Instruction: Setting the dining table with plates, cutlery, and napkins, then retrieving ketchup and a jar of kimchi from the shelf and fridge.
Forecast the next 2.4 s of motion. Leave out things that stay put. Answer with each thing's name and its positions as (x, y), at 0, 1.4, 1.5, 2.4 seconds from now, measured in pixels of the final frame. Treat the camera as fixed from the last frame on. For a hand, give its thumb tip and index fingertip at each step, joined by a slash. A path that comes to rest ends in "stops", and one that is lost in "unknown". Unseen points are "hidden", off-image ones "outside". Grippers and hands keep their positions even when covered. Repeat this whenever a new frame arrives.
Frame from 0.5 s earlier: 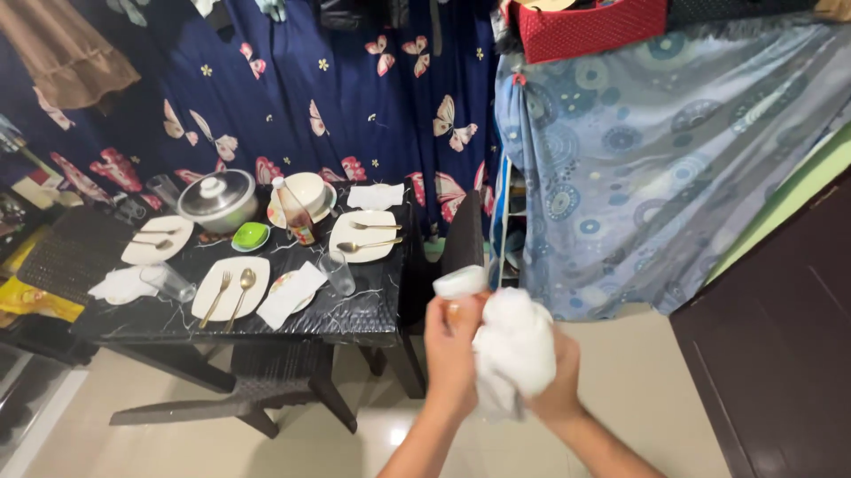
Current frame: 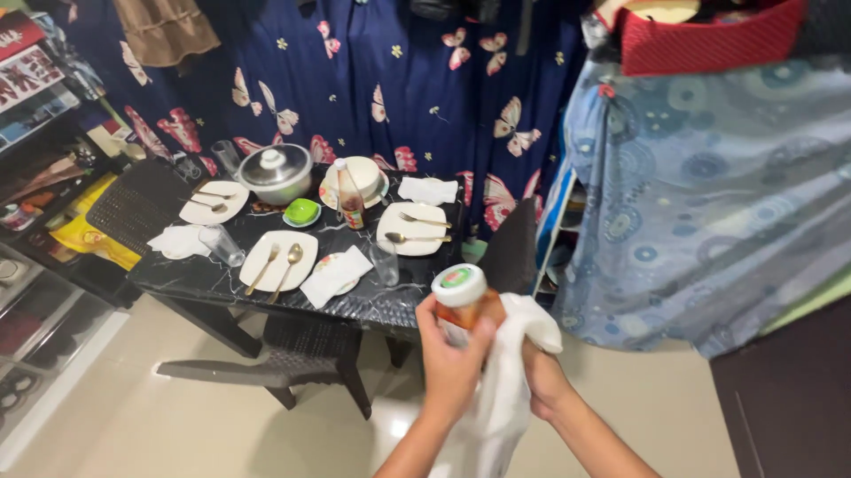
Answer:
kimchi jar with white lid: (465, 301) (236, 216) (228, 207) (247, 194)
white cloth towel: (503, 378) (477, 276) (463, 258) (462, 218)
left hand: (487, 324)/(448, 294) (261, 219)/(223, 205) (252, 210)/(215, 199) (264, 193)/(235, 190)
right hand: (517, 330)/(497, 319) (484, 254)/(499, 246) (472, 242)/(489, 234) (482, 203)/(493, 194)

